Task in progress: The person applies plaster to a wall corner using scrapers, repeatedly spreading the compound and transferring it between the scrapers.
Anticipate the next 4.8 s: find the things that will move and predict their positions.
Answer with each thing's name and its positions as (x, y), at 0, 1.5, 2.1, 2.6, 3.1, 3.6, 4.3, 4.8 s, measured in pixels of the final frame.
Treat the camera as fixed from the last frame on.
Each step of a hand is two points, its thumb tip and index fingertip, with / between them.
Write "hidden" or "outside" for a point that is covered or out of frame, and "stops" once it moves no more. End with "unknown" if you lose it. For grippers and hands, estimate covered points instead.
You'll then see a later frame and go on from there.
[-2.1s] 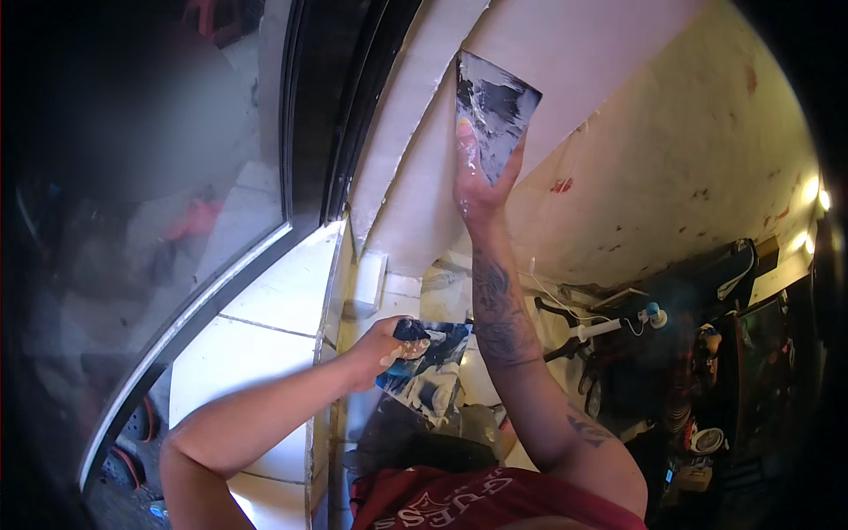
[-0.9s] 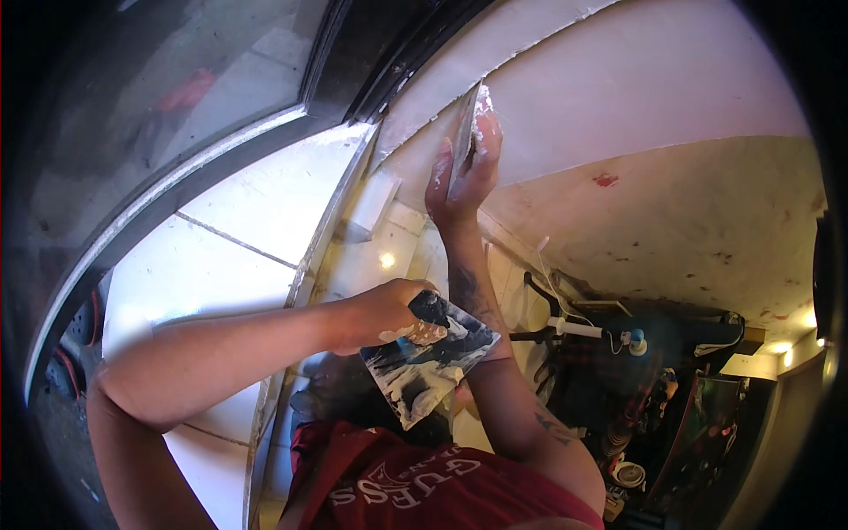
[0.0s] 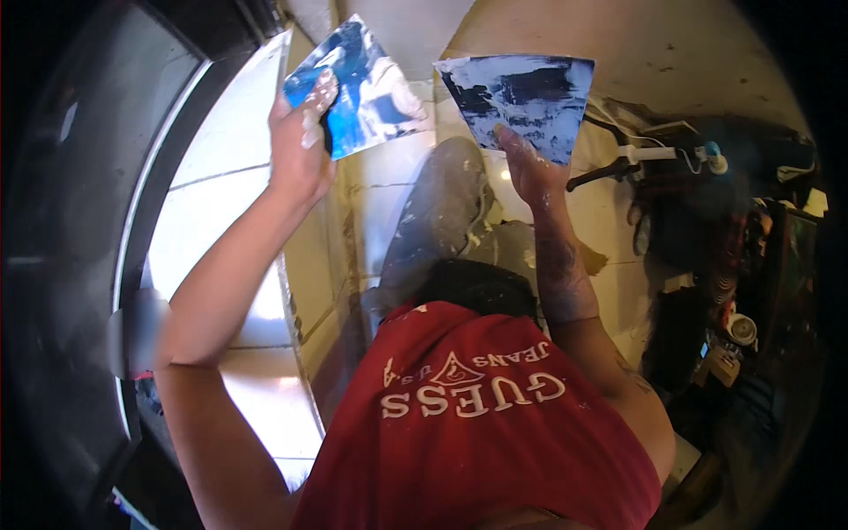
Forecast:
blue metal scraper loaded with plaster: (355, 93) (399, 128) (402, 123) (404, 126) (406, 128) (355, 87) (353, 99) (356, 106)
dark plaster-smeared metal scraper: (522, 102) hidden hidden hidden outside (528, 65) (442, 156) (484, 162)
left hand: (332, 80)/(333, 65) (382, 110)/(388, 95) (391, 107)/(393, 95) (393, 102)/(394, 94) (394, 104)/(394, 95) (333, 74)/(334, 63) (329, 92)/(326, 72) (343, 87)/(340, 80)

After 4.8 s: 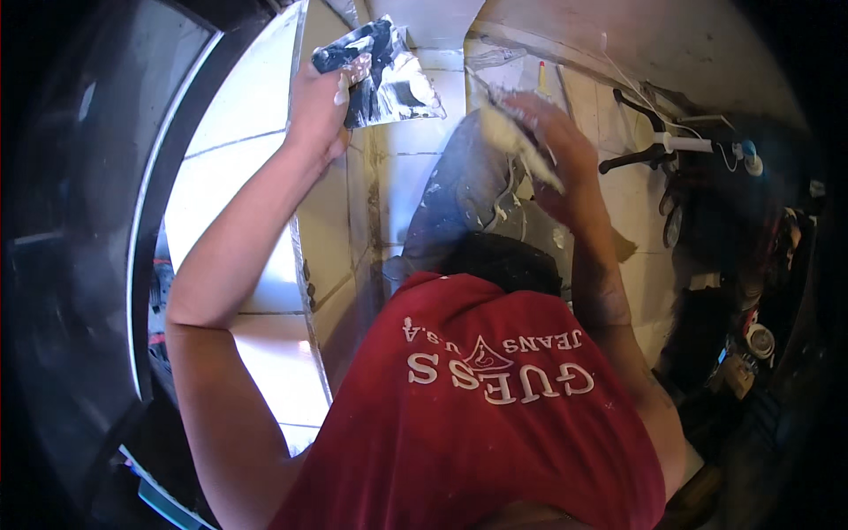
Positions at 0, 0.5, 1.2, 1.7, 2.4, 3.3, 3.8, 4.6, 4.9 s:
blue metal scraper loaded with plaster: (384, 77) (387, 83) (415, 99) (410, 101) (414, 99) (420, 101) (421, 101) (379, 60) (376, 65)
dark plaster-smeared metal scraper: (517, 139) (442, 177) hidden hidden hidden hidden hidden (533, 100) (506, 117)
left hand: (369, 58)/(367, 50) (373, 69)/(374, 59) (410, 87)/(412, 75) (401, 91)/(404, 78) (403, 89)/(408, 77) (413, 88)/(415, 80) (414, 90)/(416, 79) (361, 51)/(361, 38) (362, 51)/(355, 42)
right hand: (519, 144)/(519, 100) (482, 188)/(455, 148) unknown

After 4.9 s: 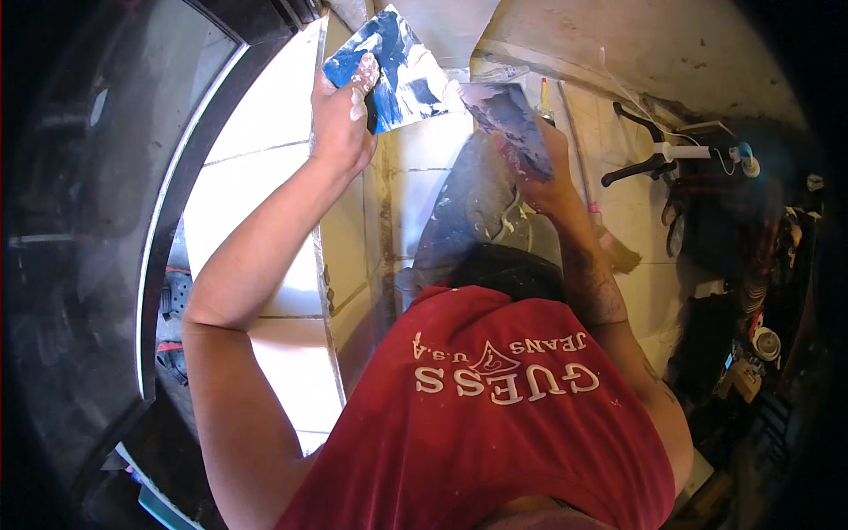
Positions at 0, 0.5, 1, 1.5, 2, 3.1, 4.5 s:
blue metal scraper loaded with plaster: (388, 76) (421, 91) (429, 99) (436, 103) (442, 106) (447, 107) (397, 75)
dark plaster-smeared metal scraper: (509, 122) (563, 27) hidden hidden hidden hidden (552, 96)
left hand: (375, 62)/(368, 54) (405, 79)/(403, 67) (421, 86)/(428, 76) (429, 88)/(434, 80) (435, 88)/(434, 79) (435, 87)/(438, 81) (379, 65)/(381, 52)
right hand: (504, 138)/(498, 111) (554, 39)/(557, 10) unknown

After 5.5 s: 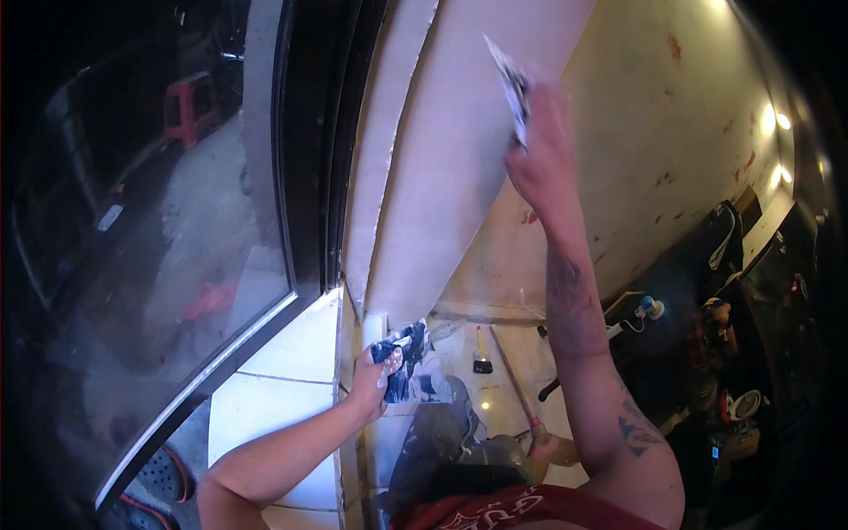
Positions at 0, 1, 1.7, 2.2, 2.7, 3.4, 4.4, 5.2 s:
blue metal scraper loaded with plaster: (408, 364) (415, 368) (417, 370) (421, 369) (435, 406) (406, 373) (396, 357) (431, 337)
dark plaster-smeared metal scraper: (510, 90) (434, 79) (406, 197) (396, 244) (390, 272) (463, 304) (458, 344) (461, 379)
left hand: (404, 355)/(406, 346) (408, 354)/(409, 347) (409, 355)/(408, 350) (410, 354)/(410, 348) (435, 387)/(440, 381) (402, 362)/(399, 341) (390, 351)/(389, 338) (438, 320)/(439, 329)
right hand: (530, 123)/(521, 78) (441, 100)/(422, 59) (410, 220)/(392, 184) (400, 267)/(382, 233) (404, 288)/(380, 262) (464, 317)/(464, 284) (465, 355)/(462, 330) (466, 392)/(459, 368)

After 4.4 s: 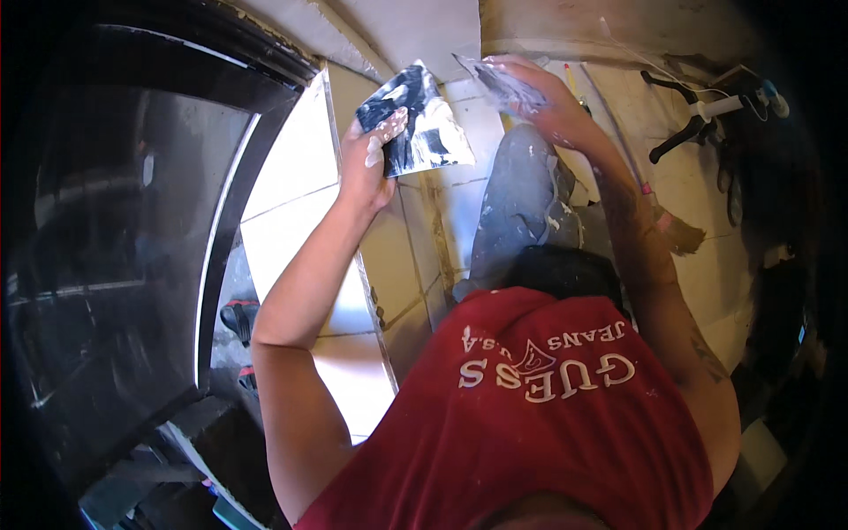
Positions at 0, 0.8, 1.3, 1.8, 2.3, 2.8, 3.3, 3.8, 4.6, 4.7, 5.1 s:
blue metal scraper loaded with plaster: (415, 122) (488, 82) (564, 99) (485, 94) (455, 83) (454, 103) (406, 162) (428, 178) (437, 175) stops
dark plaster-smeared metal scraper: (501, 85) (533, 131) (634, 126) (587, 126) (579, 83) (535, 132) (406, 29) (349, 30) (338, 15) (334, 25) (344, 2)
left hand: (400, 118)/(399, 101) (491, 60)/(497, 71) (552, 87)/(551, 76) (468, 91)/(464, 66) (441, 78)/(432, 63) (437, 97)/(432, 77) (393, 155)/(397, 122) (413, 164)/(425, 135) (418, 165)/(429, 135) stops
right hand: (514, 99)/(501, 65) (543, 147)/(527, 116) (627, 152)/(642, 105) (579, 155)/(583, 108) (566, 129)/(575, 82) (546, 154)/(525, 104) (414, 45)/(400, 7) (356, 44)/(342, 9) (349, 25)/outside (350, 38)/(333, 2) (358, 8)/outside

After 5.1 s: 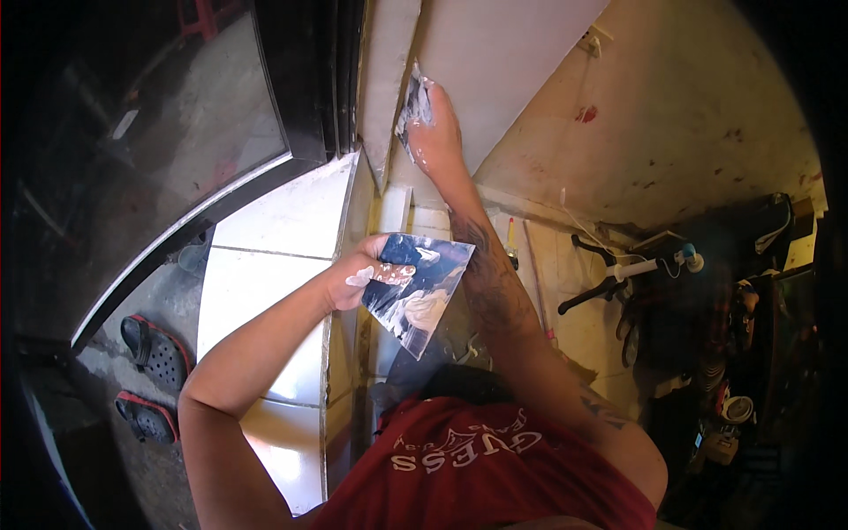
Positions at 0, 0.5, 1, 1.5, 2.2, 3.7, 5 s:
blue metal scraper loaded with plaster: (416, 288) (415, 283) (410, 294) (410, 295) (402, 272) (520, 218) (416, 272)
dark plaster-smeared metal scraper: (415, 106) (427, 107) (412, 102) (416, 61) (550, 273) (556, 268) hidden
left hand: (410, 277)/(423, 254) (408, 272)/(424, 250) (400, 284)/(422, 259) (405, 286)/(426, 264) (400, 259)/(406, 242) (525, 214)/(526, 201) (425, 269)/(431, 261)
right hand: (421, 118)/(428, 82) (430, 110)/(440, 75) (417, 116)/(420, 78) (422, 76)/(428, 38) (559, 277)/(559, 239) (560, 292)/(564, 260) unknown

